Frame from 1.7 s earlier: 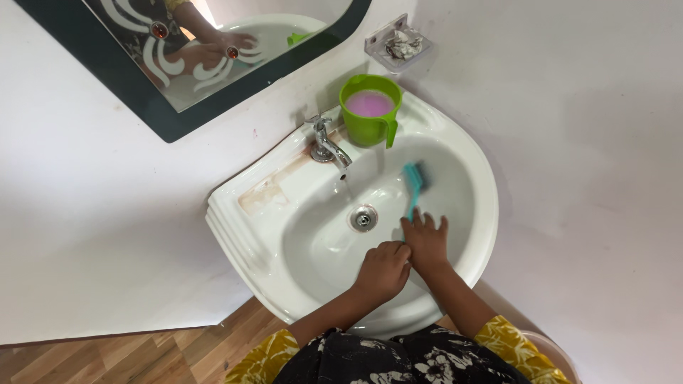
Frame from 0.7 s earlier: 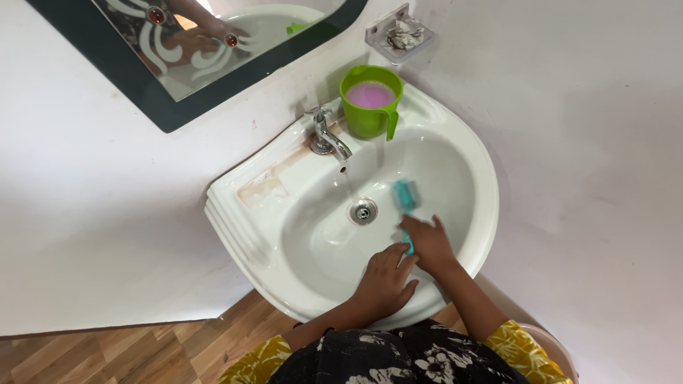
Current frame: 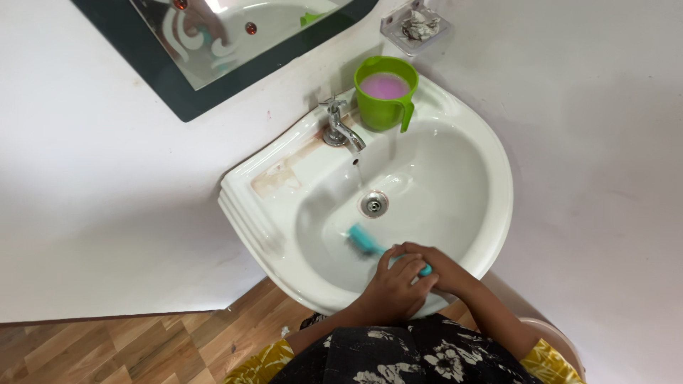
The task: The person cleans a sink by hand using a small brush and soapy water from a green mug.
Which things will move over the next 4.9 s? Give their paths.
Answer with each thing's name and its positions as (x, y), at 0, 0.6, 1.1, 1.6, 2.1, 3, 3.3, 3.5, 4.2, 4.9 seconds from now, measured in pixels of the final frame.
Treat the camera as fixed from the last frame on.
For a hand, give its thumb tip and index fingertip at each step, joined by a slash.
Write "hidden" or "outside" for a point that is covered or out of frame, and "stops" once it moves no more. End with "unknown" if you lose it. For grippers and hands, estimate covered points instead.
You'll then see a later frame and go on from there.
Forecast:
teal scrub brush: (386, 252) (392, 217) (401, 211) (401, 215) (405, 211) (391, 226) (411, 217) (372, 236) (373, 232) (367, 238)
left hand: (424, 295)/(431, 279) (405, 287)/(406, 258) (403, 273)/(406, 257) (403, 272)/(407, 261) (402, 273)/(407, 257) (402, 269)/(408, 263) (404, 274)/(409, 264) (404, 279)/(409, 269) (392, 293)/(399, 271) (390, 292)/(392, 279)
right hand: (405, 274)/(395, 257) (404, 249)/(395, 227) (403, 244)/(401, 223) (403, 246)/(400, 227) (407, 244)/(402, 223) (402, 252)/(393, 235) (413, 253)/(408, 234) (390, 259)/(378, 244) (383, 261)/(378, 242) (380, 270)/(373, 247)

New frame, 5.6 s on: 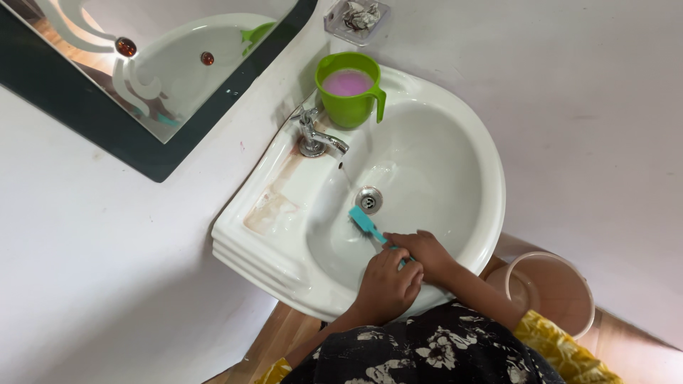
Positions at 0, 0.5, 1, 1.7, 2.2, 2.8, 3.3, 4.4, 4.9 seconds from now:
teal scrub brush: (379, 237) (426, 228) (412, 225) (408, 171) (384, 206) (397, 199) (373, 233) (371, 228) (375, 250)
left hand: (418, 277)/(415, 270) (424, 291)/(423, 280) (421, 282)/(424, 268) (413, 259)/(418, 229) (421, 245)/(420, 214) (421, 267)/(416, 236) (421, 270)/(423, 248) (420, 268)/(420, 258) (428, 282)/(427, 273)
right hand: (397, 264)/(386, 238) (427, 260)/(422, 244) (418, 263)/(413, 243) (417, 204)/(412, 177) (400, 223)/(387, 204) (407, 232)/(403, 212) (391, 245)/(378, 236) (387, 246)/(379, 237) (397, 269)/(383, 254)

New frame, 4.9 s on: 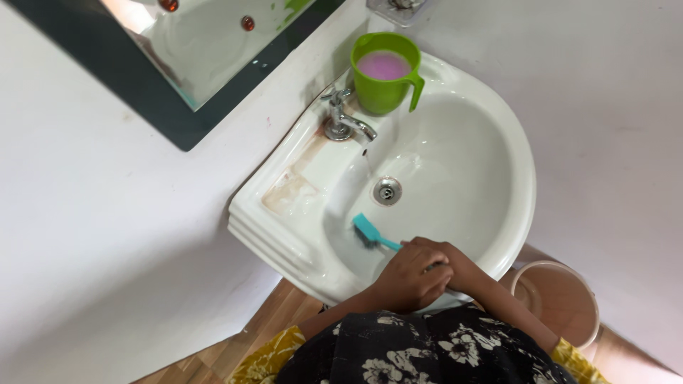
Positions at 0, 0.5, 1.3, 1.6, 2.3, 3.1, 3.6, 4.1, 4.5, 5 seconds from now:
teal scrub brush: (392, 244) (422, 246) (423, 223) (413, 231) (415, 204) (409, 195) (411, 200) (399, 215) (398, 222) (417, 251)
left hand: (444, 284)/(444, 275) (451, 286)/(462, 273) (439, 273)/(444, 262) (439, 275)/(442, 266) (433, 257)/(434, 241) (426, 251)/(431, 233) (427, 251)/(433, 235) (428, 255)/(432, 241) (432, 260)/(435, 247) (440, 284)/(447, 272)
right hand: (413, 267)/(399, 249) (450, 274)/(428, 251) (439, 258)/(429, 237) (432, 260)/(422, 239) (426, 237)/(419, 217) (424, 229)/(416, 209) (421, 231)/(417, 215) (415, 242)/(402, 221) (416, 246)/(407, 229) (439, 276)/(429, 260)

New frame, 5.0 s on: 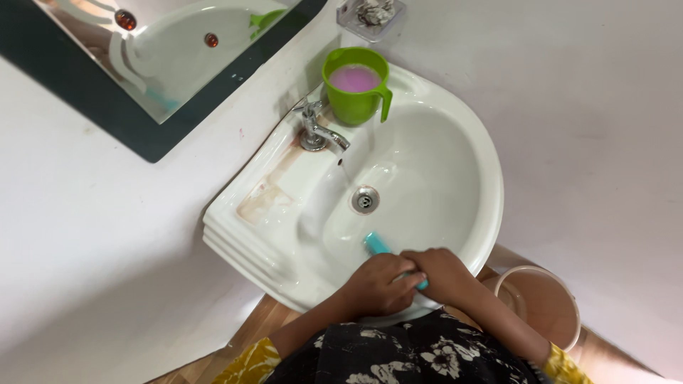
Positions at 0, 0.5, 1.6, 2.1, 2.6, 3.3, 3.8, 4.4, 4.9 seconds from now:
teal scrub brush: (393, 259) (414, 237) (396, 235) (374, 238) (361, 249) (366, 230) (368, 231) (382, 238) (396, 229)
left hand: (413, 291)/(419, 279) (413, 279)/(412, 264) (411, 273)/(411, 256) (398, 271)/(399, 258) (403, 280)/(398, 263) (391, 273)/(386, 256) (390, 276)/(387, 257) (391, 268)/(390, 249) (399, 263)/(395, 244)
right hand: (415, 283)/(405, 267) (415, 266)/(413, 248) (408, 260)/(400, 241) (391, 260)/(380, 244) (381, 268)/(369, 251) (379, 262)/(371, 233) (380, 268)/(371, 236) (391, 258)/(387, 243) (401, 253)/(396, 237)

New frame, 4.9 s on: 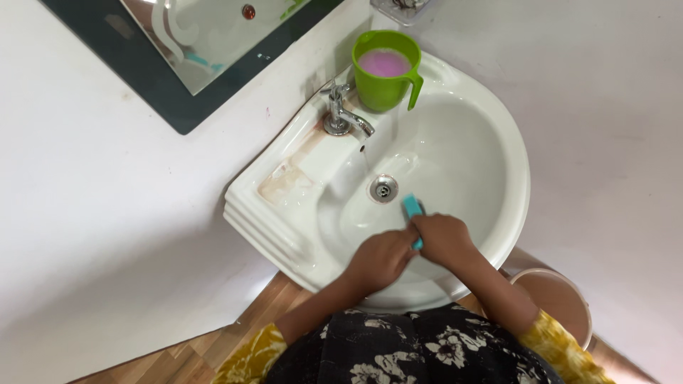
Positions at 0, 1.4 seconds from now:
teal scrub brush: (415, 221) (400, 202)
right hand: (418, 244)/(415, 228) (413, 231)/(406, 208)

